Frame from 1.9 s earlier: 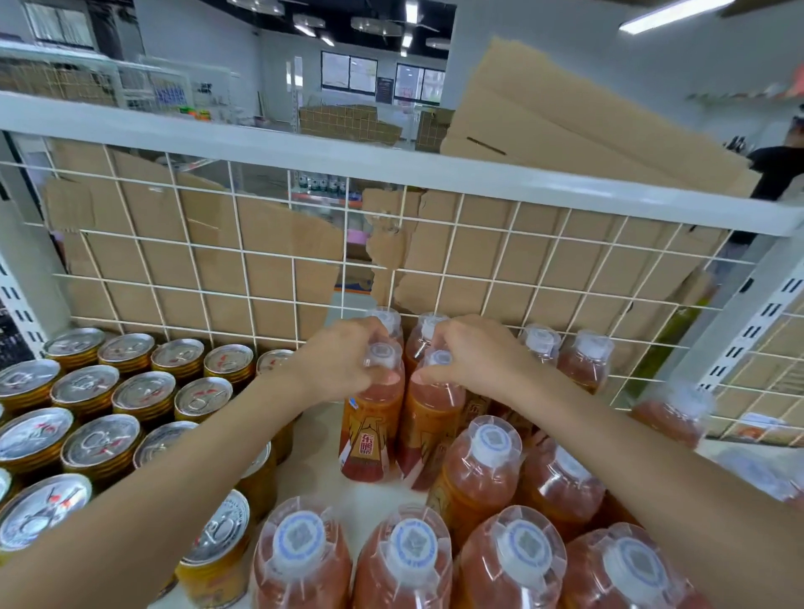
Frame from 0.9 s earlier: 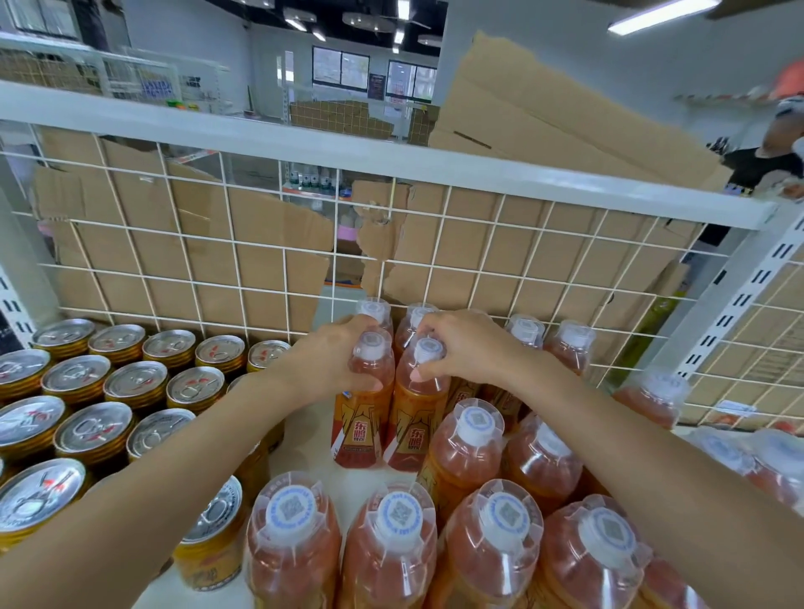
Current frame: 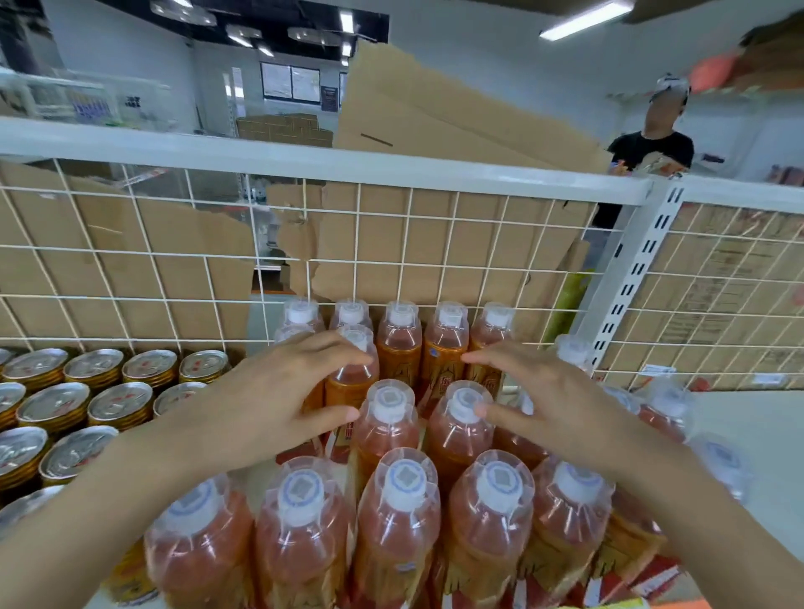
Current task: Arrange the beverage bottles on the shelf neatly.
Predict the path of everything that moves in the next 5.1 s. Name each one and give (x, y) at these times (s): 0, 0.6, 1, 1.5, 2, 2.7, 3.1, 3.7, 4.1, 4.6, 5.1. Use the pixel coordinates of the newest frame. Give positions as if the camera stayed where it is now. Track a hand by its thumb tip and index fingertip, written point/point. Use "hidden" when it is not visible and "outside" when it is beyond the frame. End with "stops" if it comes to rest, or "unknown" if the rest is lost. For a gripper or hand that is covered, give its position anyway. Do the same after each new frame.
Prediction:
orange drink bottle: (383, 433) (390, 437) (415, 425) (420, 400) (419, 395) (414, 395) (416, 401) (417, 394) stops
orange drink bottle: (457, 431) (461, 423) (466, 407) (471, 397) (468, 396) stops
orange drink bottle: (521, 433) (521, 433) (521, 433) (521, 433) (521, 433) (521, 433) (521, 433) (526, 429) (514, 408) (508, 388) (509, 390)
left hand: (367, 409)/(390, 356) (401, 415)/(415, 374) (410, 392)/(426, 360) (411, 364)/(441, 337) (411, 352)/(435, 330) (415, 373)/(432, 329) (427, 378)/(445, 323) (481, 349)/(497, 333) (470, 346)/(498, 332) (478, 354)/(497, 330) (470, 375)/(496, 333)
right hand: (469, 402)/(451, 350) (452, 403)/(435, 365) (465, 371)/(448, 339) (476, 361)/(448, 337) (464, 368)/(449, 331) (455, 363)/(437, 324) (488, 353)/(473, 324) (531, 402)/(503, 364) (520, 365)/(500, 335) (493, 342)/(498, 324) (491, 343)/(499, 322)

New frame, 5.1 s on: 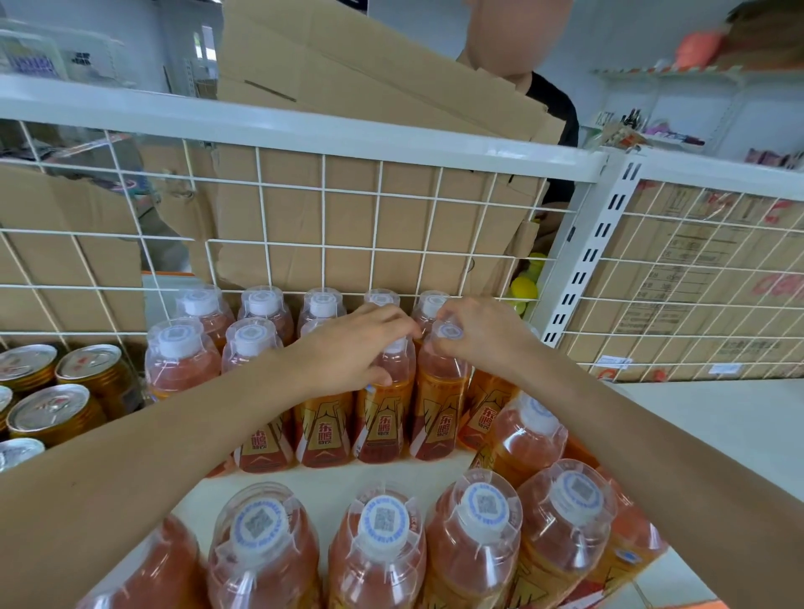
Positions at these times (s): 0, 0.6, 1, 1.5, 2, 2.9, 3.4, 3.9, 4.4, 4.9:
orange drink bottle: (384, 399) (384, 400) (379, 367) stops
orange drink bottle: (438, 392) (437, 393) (438, 366) stops
orange drink bottle: (153, 571) (153, 571) (153, 571) (153, 571) (153, 571) (38, 608) (107, 512) (122, 486) (148, 473) (159, 461)
orange drink bottle: (264, 552) (264, 552) (264, 552) (264, 552) (264, 552) (163, 597) (215, 501) (235, 464) (224, 468) (227, 462)
left hand: (395, 375)/(426, 328) (394, 374)/(426, 326) (385, 351)/(409, 288) (201, 497)/(216, 385) outside outside/(3, 489) (74, 491)/(106, 399) (100, 451)/(127, 382) (135, 475)/(146, 375) (146, 454)/(168, 361)
right hand: (421, 339)/(434, 314) (420, 368)/(430, 318) (433, 343)/(438, 291) (459, 447)/(472, 364) outside outside/(36, 489) (147, 478)/(147, 405) (196, 437)/(189, 379) (195, 456)/(186, 383) (218, 439)/(207, 378)

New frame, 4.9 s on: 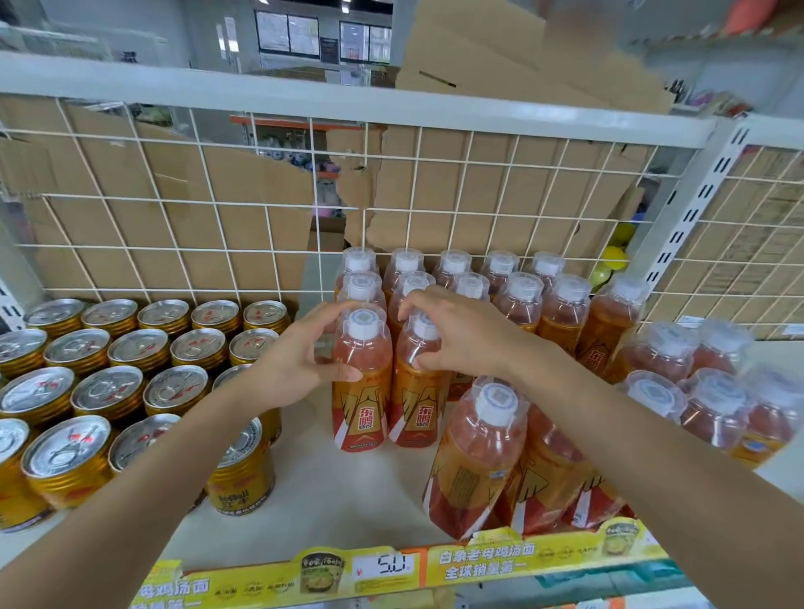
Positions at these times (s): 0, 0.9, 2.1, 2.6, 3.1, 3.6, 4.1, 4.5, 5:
orange drink bottle: (418, 378) (446, 369) stops
orange drink bottle: (475, 458) (475, 458) (476, 428) (490, 419) (495, 393) (480, 382) (475, 379) (482, 379) (483, 354)
orange drink bottle: (546, 471) (546, 471) (537, 421) (540, 382) (545, 376) (543, 378) (537, 374) (538, 374) (542, 345)
left hand: (363, 369)/(367, 301) (349, 364)/(346, 300) (512, 441)/(529, 345) (526, 413)/(537, 337) (499, 374)/(541, 324) (498, 351)/(509, 303) (487, 343)/(506, 293) (499, 356)/(512, 292) (541, 395)/(531, 344)
right hand: (414, 359)/(398, 314) (462, 331)/(465, 278) (523, 390)/(515, 326) (530, 360)/(536, 315) (549, 348)/(523, 312) (543, 359)/(528, 314) (549, 352)/(515, 318) (552, 352)/(518, 298) (730, 368)/(726, 319)

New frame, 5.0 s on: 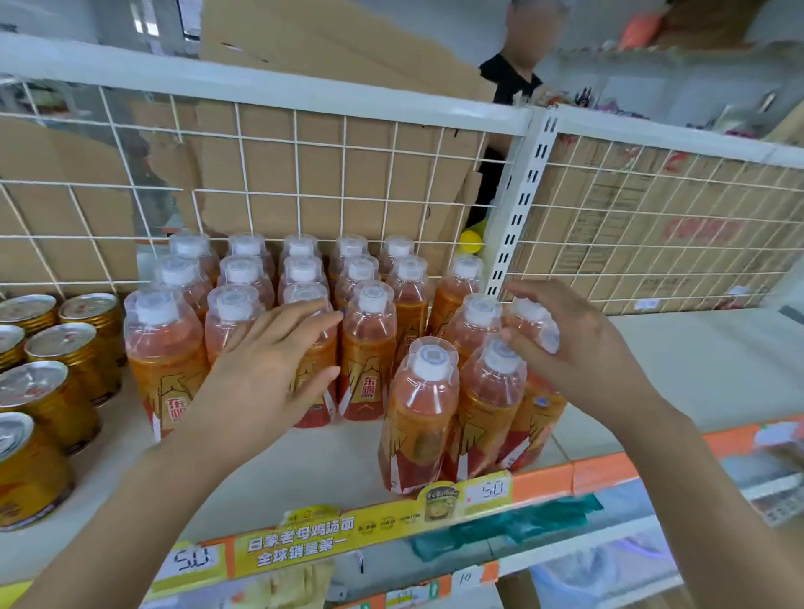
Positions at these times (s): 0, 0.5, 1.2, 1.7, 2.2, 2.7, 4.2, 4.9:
orange drink bottle: (470, 329) (470, 329) (453, 339) (426, 344) (429, 347) (421, 349) stops
orange drink bottle: (418, 416) (418, 416) (405, 416) (373, 413) (369, 411) (369, 408) (373, 408) (357, 417)
left hand: (337, 369)/(333, 319) (446, 367)/(446, 324) (443, 398)/(432, 348) (404, 395)/(398, 342) (398, 396)/(392, 342) (400, 396)/(394, 344) (409, 392)/(388, 336) (387, 422)/(351, 355)
right hand: (502, 331)/(499, 286) (512, 317)/(501, 285) (438, 324)/(424, 295) (415, 319)/(399, 293) (422, 320)/(417, 281) (430, 326)/(400, 297) (429, 303)/(412, 270) (468, 386)/(462, 341)

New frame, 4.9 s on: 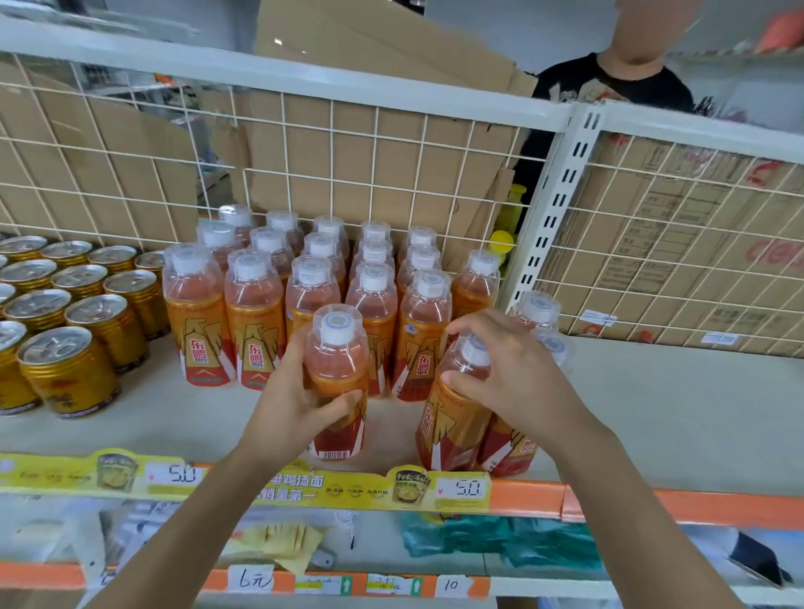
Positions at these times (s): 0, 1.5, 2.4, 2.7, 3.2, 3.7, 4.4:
orange drink bottle: (337, 383) (107, 367) (152, 357) (159, 356) (161, 351) stops
orange drink bottle: (455, 404) (235, 375) (235, 366) (238, 364) (238, 359) (230, 355) (230, 355)
left hand: (361, 393)/(335, 323) (152, 411)/(115, 331) (161, 395)/(146, 345) (173, 397)/(166, 341) (169, 387)/(159, 328) (163, 399)/(155, 340) (235, 546)/(237, 482)
right hand: (442, 371)/(445, 327) (190, 389)/(264, 327) (229, 390)/(265, 349) (187, 403)/(271, 352) (191, 395)/(276, 356) (223, 417)/(281, 363) outside/(553, 574)

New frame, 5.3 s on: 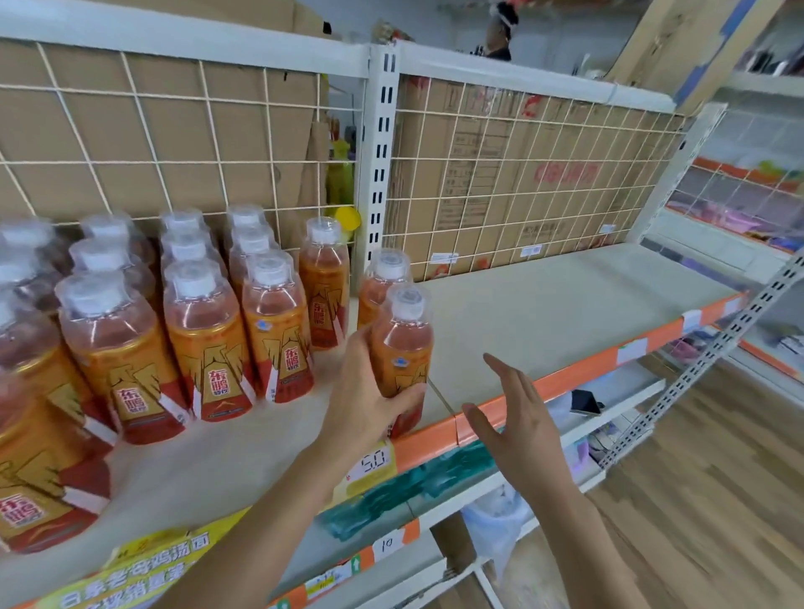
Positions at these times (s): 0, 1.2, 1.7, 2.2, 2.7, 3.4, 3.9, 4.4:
orange drink bottle: (400, 360) (215, 403) (181, 404) (148, 414) (108, 424) (108, 410) stops
orange drink bottle: (381, 286) (325, 361) (267, 377) (244, 380) (221, 386) (210, 388) stops
left hand: (429, 384)/(388, 322) (249, 432)/(176, 356) (211, 442)/(114, 369) (152, 432)/(122, 325) (112, 443)/(93, 332) (165, 497)/(175, 417) (359, 455)/(325, 413) (377, 325)/(370, 275)
right hand: (466, 403)/(485, 355) (301, 409)/(338, 350) (254, 447)/(292, 369) (239, 439)/(278, 369) (207, 449)/(260, 382) (362, 467)/(380, 396) (536, 443)/(544, 385) (541, 375)/(543, 329)

